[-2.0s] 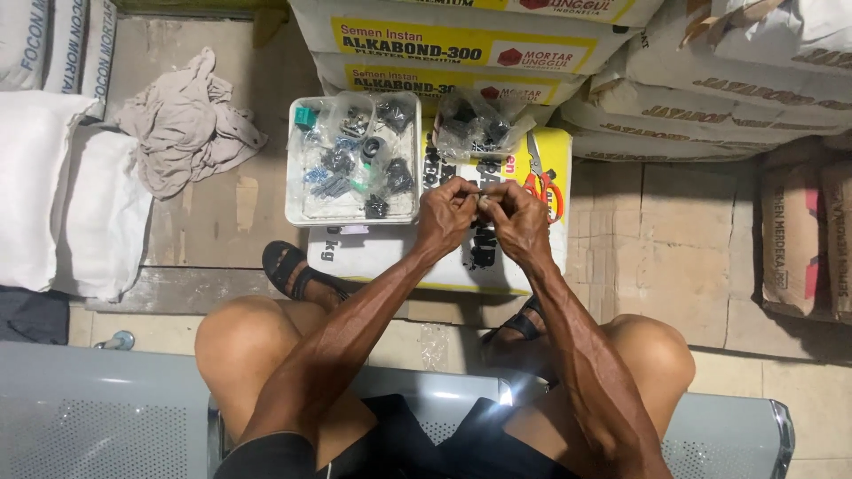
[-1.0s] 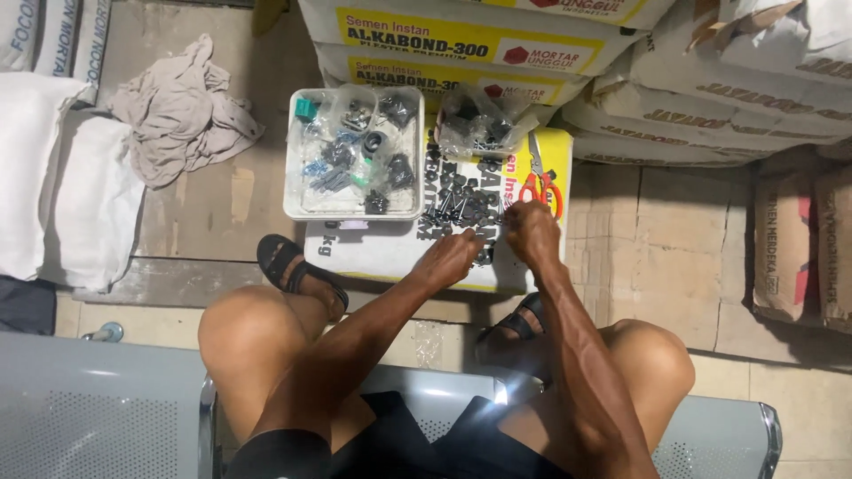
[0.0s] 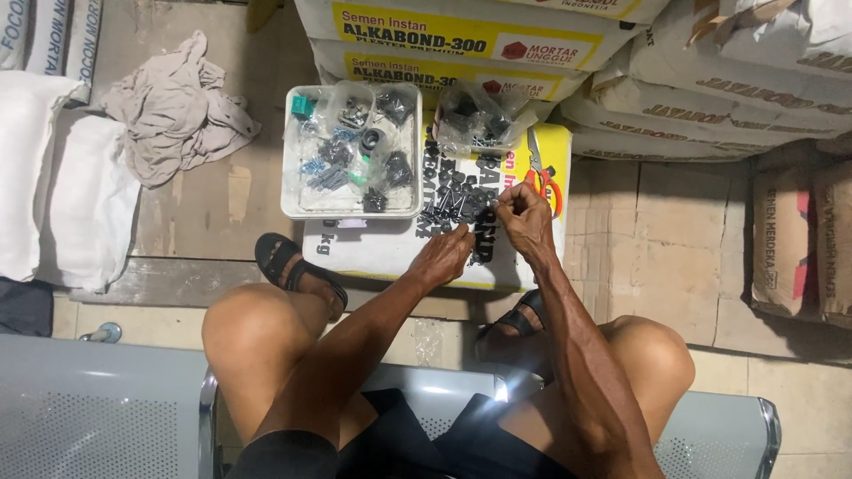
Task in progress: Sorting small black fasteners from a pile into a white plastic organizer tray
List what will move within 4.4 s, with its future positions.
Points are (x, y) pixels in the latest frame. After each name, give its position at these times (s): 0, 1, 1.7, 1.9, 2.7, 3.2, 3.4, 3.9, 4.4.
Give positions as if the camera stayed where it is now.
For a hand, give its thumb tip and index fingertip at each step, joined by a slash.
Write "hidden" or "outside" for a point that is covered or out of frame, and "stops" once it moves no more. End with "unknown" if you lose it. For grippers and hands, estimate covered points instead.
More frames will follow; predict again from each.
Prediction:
small black-headed screw: hidden hidden hidden hidden hidden hidden hidden (471, 219) (475, 199)
left hand: (465, 248)/(465, 250) (473, 190)/(470, 184) (470, 186)/(466, 180) (476, 189)/(476, 186) (452, 231)/(448, 235) (471, 251)/(481, 243) (470, 246)/(473, 239) (472, 224)/(476, 225) (463, 191)/(462, 185)
right hand: (501, 206)/(500, 200) (501, 204)/(500, 191) (494, 204)/(489, 192) (492, 203)/(486, 193) (461, 213)/(466, 208) (501, 228)/(494, 225) (495, 225)/(491, 224) (501, 202)/(502, 186) (487, 213)/(482, 201)

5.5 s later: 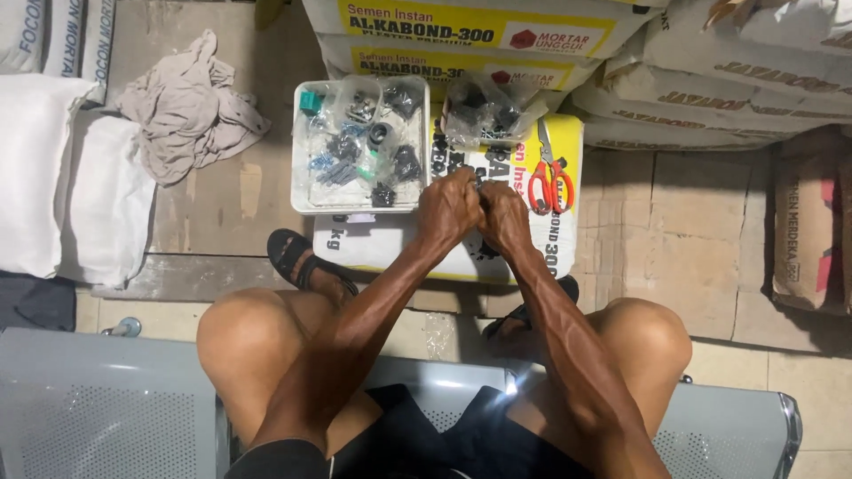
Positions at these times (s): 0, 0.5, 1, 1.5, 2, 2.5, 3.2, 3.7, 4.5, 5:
left hand: (467, 189)/(474, 184) (480, 250)/(486, 241) (492, 256)/(494, 251) (485, 181)/(488, 171) (480, 181)/(480, 176) (487, 197)/(495, 195) (467, 191)/(472, 186) (485, 241)/(490, 235) (499, 196)/(506, 196) (482, 177)/(486, 176)
right hand: (475, 207)/(479, 206) (521, 222)/(514, 217) (515, 218)/(512, 217) (528, 194)/(519, 182) (502, 202)/(496, 188) (504, 198)/(507, 178) (477, 211)/(478, 203) (517, 234)/(513, 216) (529, 188)/(523, 179) (502, 205)/(500, 193)

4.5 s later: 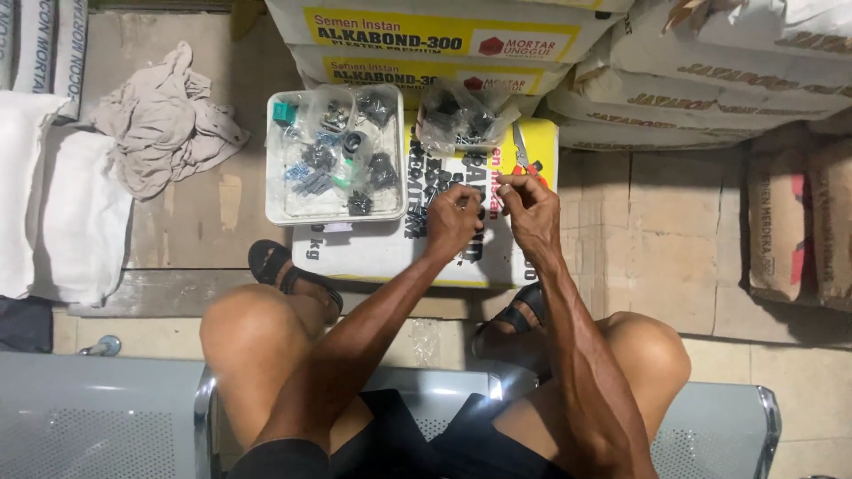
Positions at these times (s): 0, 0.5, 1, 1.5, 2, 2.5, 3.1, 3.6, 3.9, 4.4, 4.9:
small black-headed screw: (477, 198) (467, 192) (468, 192) (472, 178) hidden hidden hidden hidden hidden hidden hidden
left hand: (475, 197)/(482, 196) (456, 178)/(460, 177) (453, 183)/(457, 182) (461, 185)/(470, 183) (433, 171)/(437, 173) (459, 213)/(461, 219) (479, 223)/(477, 228) (452, 188)/(446, 178) (446, 186)/(446, 180) (449, 192)/(456, 190) (461, 190)/(475, 188)
right hand: (502, 188)/(497, 180) (476, 205)/(473, 194) (478, 199)/(475, 190) (470, 189)/(475, 171) (444, 215)/(450, 210) (505, 213)/(507, 212) (512, 191)/(514, 194) (470, 205)/(471, 186) (466, 206)/(462, 194) (467, 207)/(463, 200) (478, 199)/(477, 183)

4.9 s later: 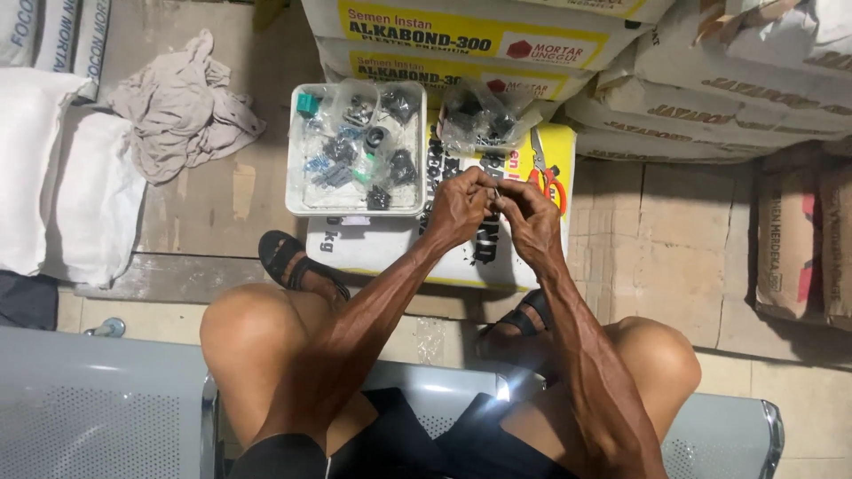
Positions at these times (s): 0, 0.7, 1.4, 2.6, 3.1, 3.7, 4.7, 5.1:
small black fastener: hidden hidden (496, 205) (497, 217) (499, 225) (529, 225) hidden hidden
left hand: (482, 188)/(496, 187) (485, 178)/(492, 172) (483, 200)/(482, 198) (488, 213)/(490, 212) (490, 210)/(494, 206) (477, 241)/(482, 239) (496, 201)/(500, 202) (492, 202)/(491, 205)
right hand: (499, 198)/(499, 182) (507, 215)/(509, 209) (501, 210)/(500, 200) (496, 222)/(501, 221) (501, 222)/(502, 218) (527, 243)/(525, 241) (508, 207)/(505, 198) (502, 209)/(500, 203)

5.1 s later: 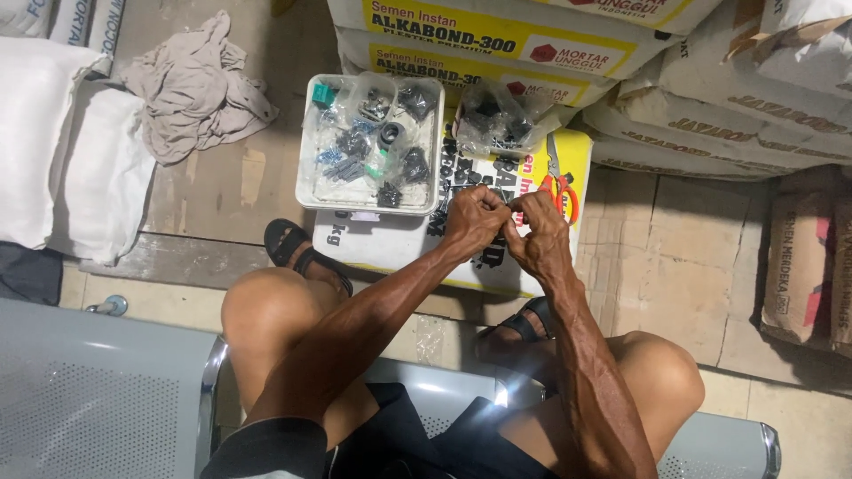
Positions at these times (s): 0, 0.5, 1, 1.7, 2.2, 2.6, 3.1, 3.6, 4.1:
small black fastener: (511, 208) (513, 226) (523, 237) (546, 229) hidden hidden hidden hidden hidden
small black fastener: hidden hidden hidden hidden hidden (480, 211) (513, 195) (522, 225) hidden
left hand: (501, 209)/(500, 211) (510, 216)/(511, 218) (512, 221)/(517, 216) (497, 242)/(501, 236) (467, 240)/(469, 238) (467, 221)/(469, 217) (505, 194)/(506, 196) (510, 201)/(511, 202) (478, 253)/(481, 251)
right hand: (511, 217)/(510, 210) (517, 230)/(519, 223) (526, 241)/(529, 234) (537, 255)/(537, 249) (477, 221)/(479, 206) (479, 216)/(482, 203) (518, 205)/(514, 191) (526, 232)/(529, 229) (523, 250)/(523, 243)

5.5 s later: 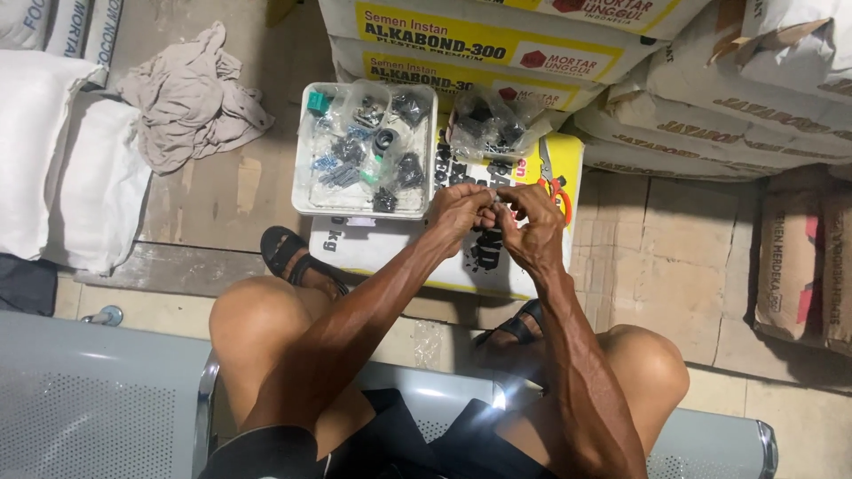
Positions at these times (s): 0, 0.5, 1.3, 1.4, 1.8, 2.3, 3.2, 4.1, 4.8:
small black fastener: (494, 197) (504, 202) (539, 232) (523, 237) (540, 237) hidden hidden hidden hidden
small black fastener: hidden hidden hidden hidden hidden hidden (473, 208) (508, 205) (522, 227)
left hand: (493, 196)/(495, 194) (500, 201)/(499, 203) (498, 210)/(496, 216) (487, 234)/(486, 229) (478, 237)/(479, 240) (461, 252)/(462, 255) (459, 209)/(460, 204) (505, 202)/(505, 201) (515, 222)/(516, 220)
right hand: (500, 204)/(499, 192) (505, 211)/(509, 203) (536, 241)/(538, 230) (524, 240)/(523, 232) (542, 245)/(542, 240) (521, 230)/(520, 225) (480, 201)/(475, 202) (508, 211)/(512, 203) (523, 241)/(524, 235)

